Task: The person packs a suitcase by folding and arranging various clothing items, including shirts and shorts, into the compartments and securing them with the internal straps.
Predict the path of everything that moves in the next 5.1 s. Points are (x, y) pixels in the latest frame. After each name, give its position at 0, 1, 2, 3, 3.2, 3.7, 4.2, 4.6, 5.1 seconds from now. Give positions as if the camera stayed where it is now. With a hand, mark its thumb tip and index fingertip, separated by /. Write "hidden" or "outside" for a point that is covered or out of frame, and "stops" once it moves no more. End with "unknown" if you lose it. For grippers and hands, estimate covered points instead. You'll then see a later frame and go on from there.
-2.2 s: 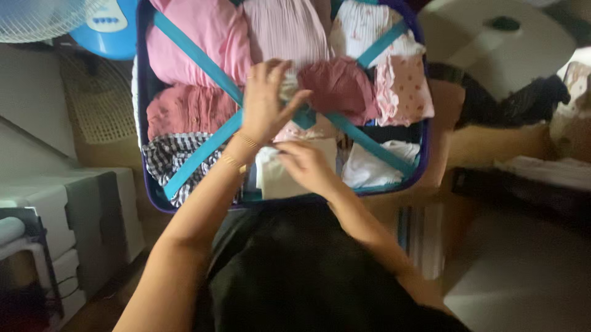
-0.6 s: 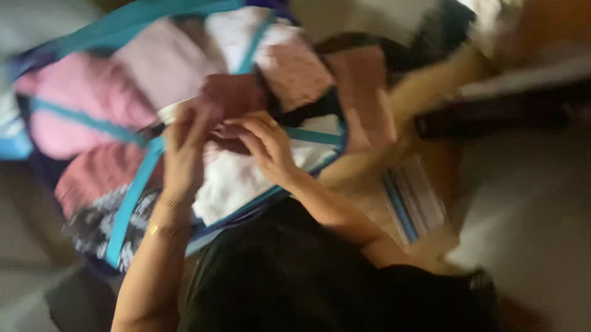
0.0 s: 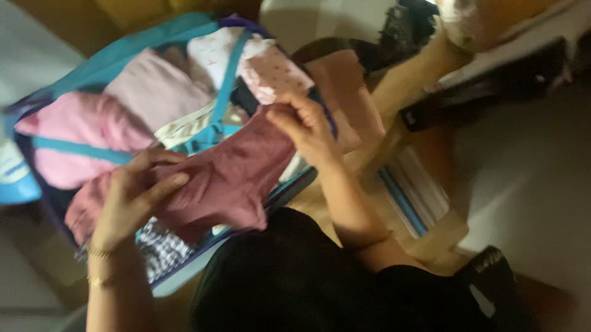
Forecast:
mauve pink garment: (226, 180) (202, 173) (129, 167) (116, 254) (121, 250) (150, 243) (167, 215) stops
pink strawberry-print garment: (275, 76) (275, 76) (275, 76) (275, 76) (275, 76) (275, 76) (275, 76) (275, 76) (317, 58)
left hand: (183, 181)/(182, 162) (193, 158)/(157, 122) (156, 166)/(126, 127) (121, 240)/(120, 241) (134, 235)/(123, 237) (140, 236)/(138, 244) (139, 219)/(128, 223) (248, 188)/(248, 162) (261, 188)/(260, 160)
right hand: (269, 116)/(270, 112) (233, 148)/(228, 136) (213, 141)/(198, 115) (173, 251)/(152, 257) (172, 245)/(150, 252) (174, 247)/(171, 239) (270, 133)/(264, 130) (306, 89)/(313, 65) (333, 72)/(324, 76)

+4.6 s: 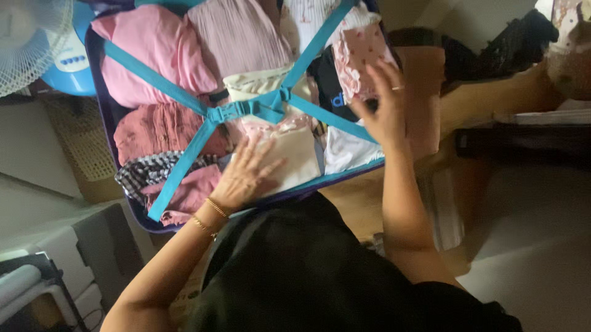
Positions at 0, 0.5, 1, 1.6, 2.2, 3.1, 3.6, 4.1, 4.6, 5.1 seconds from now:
pink strawberry-print garment: (363, 61) (377, 59) (378, 82) (369, 107) (342, 74) (263, 127) (254, 127) (287, 110) (277, 111) (281, 135)
left hand: (273, 178)/(281, 153) (286, 182)/(292, 153) (353, 120)/(345, 80) (357, 110)/(367, 90) (214, 32)/(223, 28) (226, 161)/(210, 155) (227, 157)/(217, 150) (245, 144)/(238, 133) (206, 120)/(198, 122) (206, 117)/(192, 104)
right hand: (359, 90)/(374, 67) (390, 77)/(377, 77) (415, 91)/(400, 71) (344, 128)/(361, 76) (420, 110)/(425, 97) (320, 91)/(323, 80) (216, 131)/(194, 136) (351, 51)/(342, 43) (373, 65)/(389, 66) (347, 124)/(361, 105)

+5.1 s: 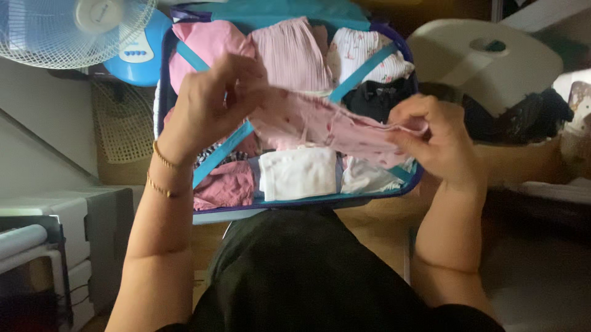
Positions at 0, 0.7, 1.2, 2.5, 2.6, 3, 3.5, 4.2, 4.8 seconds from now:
pink strawberry-print garment: (328, 127) (382, 181) (412, 144) (317, 144) (316, 158) (319, 160) (324, 147) (210, 171) (182, 171)
left hand: (263, 94)/(254, 78) (380, 180)/(404, 159) (390, 162)/(387, 138) (301, 173)/(311, 155) (299, 186)/(305, 171) (312, 162)/(299, 149) (316, 147)/(302, 129) (194, 174)/(184, 155) (168, 157)/(159, 145)
right hand: (388, 134)/(405, 119) (391, 153)/(396, 141) (465, 132)/(456, 141) (336, 176)/(338, 174) (331, 190)/(333, 183) (333, 155)/(334, 154) (334, 152)/(346, 132) (229, 168)/(223, 144) (193, 180)/(182, 169)

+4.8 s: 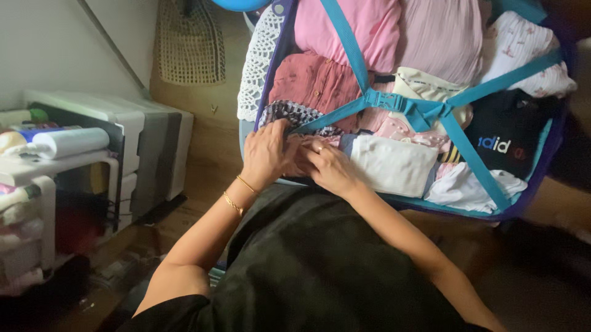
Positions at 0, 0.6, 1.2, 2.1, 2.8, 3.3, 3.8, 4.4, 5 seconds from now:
pink strawberry-print garment: (300, 155) (279, 183) (285, 197) hidden hidden hidden hidden (427, 245) (427, 245)
light gray shorts: hidden hidden hidden hidden outside outside outside (581, 128) (456, 112)
dark gray heathered garment: hidden hidden hidden hidden (586, 140) (577, 149) outside outside (589, 206)
left hand: (293, 139)/(285, 124) (269, 156)/(272, 158) (277, 189)/(275, 178) (530, 131)/(545, 128) unknown
right hand: (305, 165)/(299, 152) (285, 185)/(279, 167) (282, 218)/(272, 201) outside (542, 140)/(571, 134) (543, 142)/(560, 129) (578, 150)/outside outside (532, 225)/(543, 198)

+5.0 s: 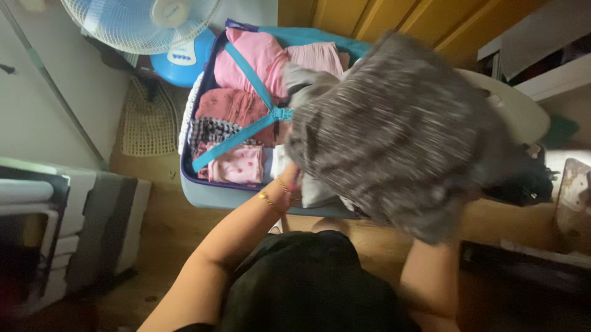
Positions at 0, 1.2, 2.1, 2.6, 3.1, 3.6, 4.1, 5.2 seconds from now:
light gray shorts: (309, 92) (369, 132) (357, 123) (340, 94) (377, 51) (324, 135) (312, 149) (308, 143)
dark gray heathered garment: (402, 134) (445, 157) hidden hidden hidden hidden hidden hidden
left hand: (325, 147)/(324, 144) (335, 158)/(340, 149) (359, 112)/(369, 110) (305, 74)/(314, 60) unknown
right hand: (382, 166)/(388, 144) (464, 188)/(468, 191) (373, 151)/(385, 111) (398, 149)/(413, 129) (527, 102)/(519, 86) (376, 216)/(364, 210) (374, 88)/(380, 88) (402, 120)/(394, 112)

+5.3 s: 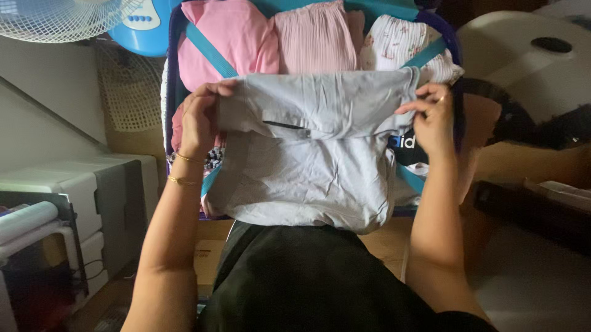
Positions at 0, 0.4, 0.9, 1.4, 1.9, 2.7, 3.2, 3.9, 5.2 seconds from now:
light gray shorts: (309, 143) (313, 141) (311, 124) (313, 130) (319, 117) (320, 118) (327, 123) (325, 116) (369, 160)
left hand: (219, 93)/(224, 87) (245, 94)/(225, 59) (219, 117)/(219, 101) (231, 188)/(238, 172) (250, 148)/(233, 124) (242, 165)/(243, 138) (235, 143)/(236, 130) (298, 112)/(287, 80) (343, 162)/(344, 133)
right hand: (419, 115)/(403, 109) (401, 79)/(417, 61) (414, 134)/(417, 133) (385, 221)/(380, 213) (392, 168)/(394, 154) (369, 190)/(386, 164) (426, 169)/(427, 169) (393, 106)/(429, 87) (377, 189)/(394, 167)

